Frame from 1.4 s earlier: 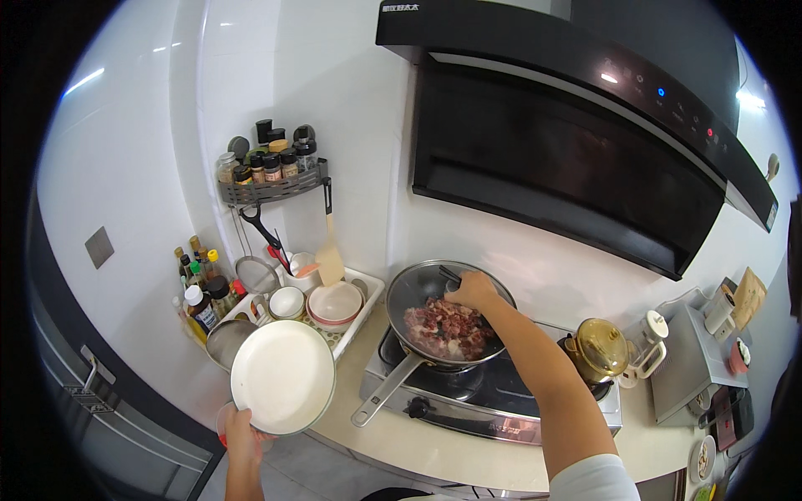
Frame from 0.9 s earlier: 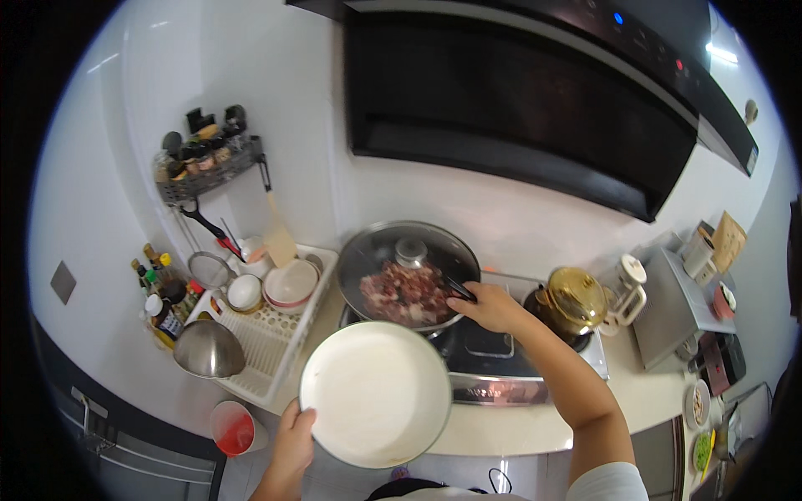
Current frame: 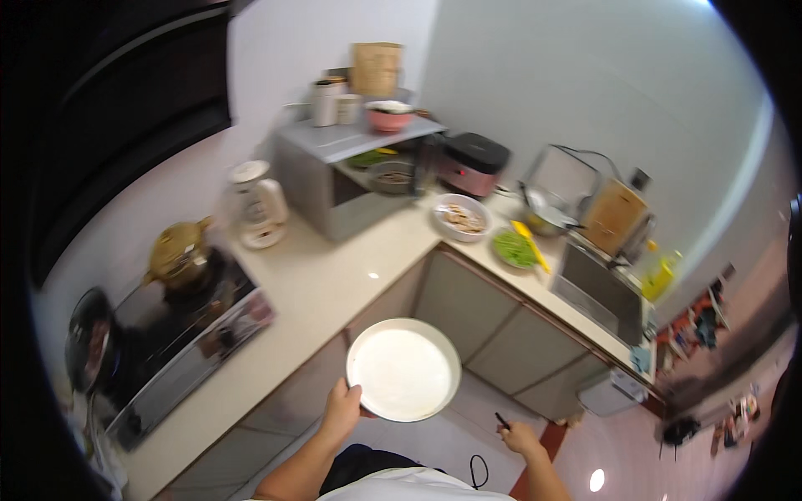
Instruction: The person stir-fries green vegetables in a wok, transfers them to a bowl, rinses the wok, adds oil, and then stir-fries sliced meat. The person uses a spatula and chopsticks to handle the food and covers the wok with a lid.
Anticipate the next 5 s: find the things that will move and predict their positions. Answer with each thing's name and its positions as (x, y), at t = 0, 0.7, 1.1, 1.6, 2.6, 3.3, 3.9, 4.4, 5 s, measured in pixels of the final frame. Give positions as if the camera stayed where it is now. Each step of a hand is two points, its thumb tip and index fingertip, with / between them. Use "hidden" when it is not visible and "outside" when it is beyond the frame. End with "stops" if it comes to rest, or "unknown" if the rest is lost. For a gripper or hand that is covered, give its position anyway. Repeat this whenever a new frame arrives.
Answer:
white round plate: (403, 369) (551, 316) (582, 303) (554, 300) (564, 290) stops
pair of black chopsticks: (504, 422) (619, 396) (649, 349) (643, 327) (560, 287) stops
left hand: (358, 387)/(362, 381) (530, 315)/(530, 318) (569, 301)/(569, 308) (550, 307)/(549, 306) (553, 307)/(547, 302) (587, 294)/(584, 295) (606, 281)/(602, 283) (593, 314)/(586, 311) (619, 302)/(611, 300)
right hand: (499, 429)/(501, 430) (627, 388)/(619, 395) (661, 356)/(654, 357) (647, 332)/(643, 332) (558, 300)/(556, 299) (621, 274)/(621, 272) (599, 288)/(591, 283) (602, 281)/(603, 280) (613, 291)/(603, 295)

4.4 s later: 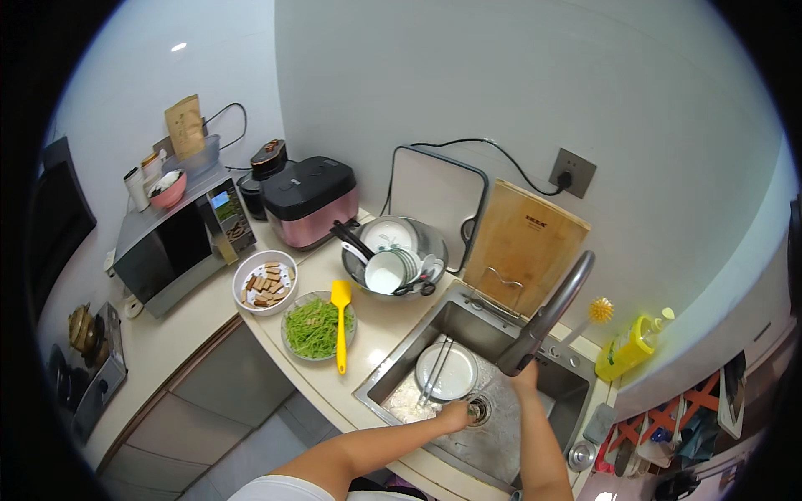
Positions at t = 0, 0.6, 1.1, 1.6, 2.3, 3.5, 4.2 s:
yellow spatula: (341, 324) (341, 324) (341, 324) (344, 319) (278, 355) (119, 414) (111, 405)
left hand: (473, 419)/(467, 410) (492, 428)/(484, 417) (426, 441)/(424, 429) (294, 457)/(287, 457) (212, 486)/(212, 487) outside outside
right hand: (508, 363)/(512, 360) (503, 397)/(476, 404) (432, 388)/(441, 377) (353, 350)/(352, 361) (293, 400)/(301, 400) (137, 438)/(140, 438) (119, 425)/(122, 428)

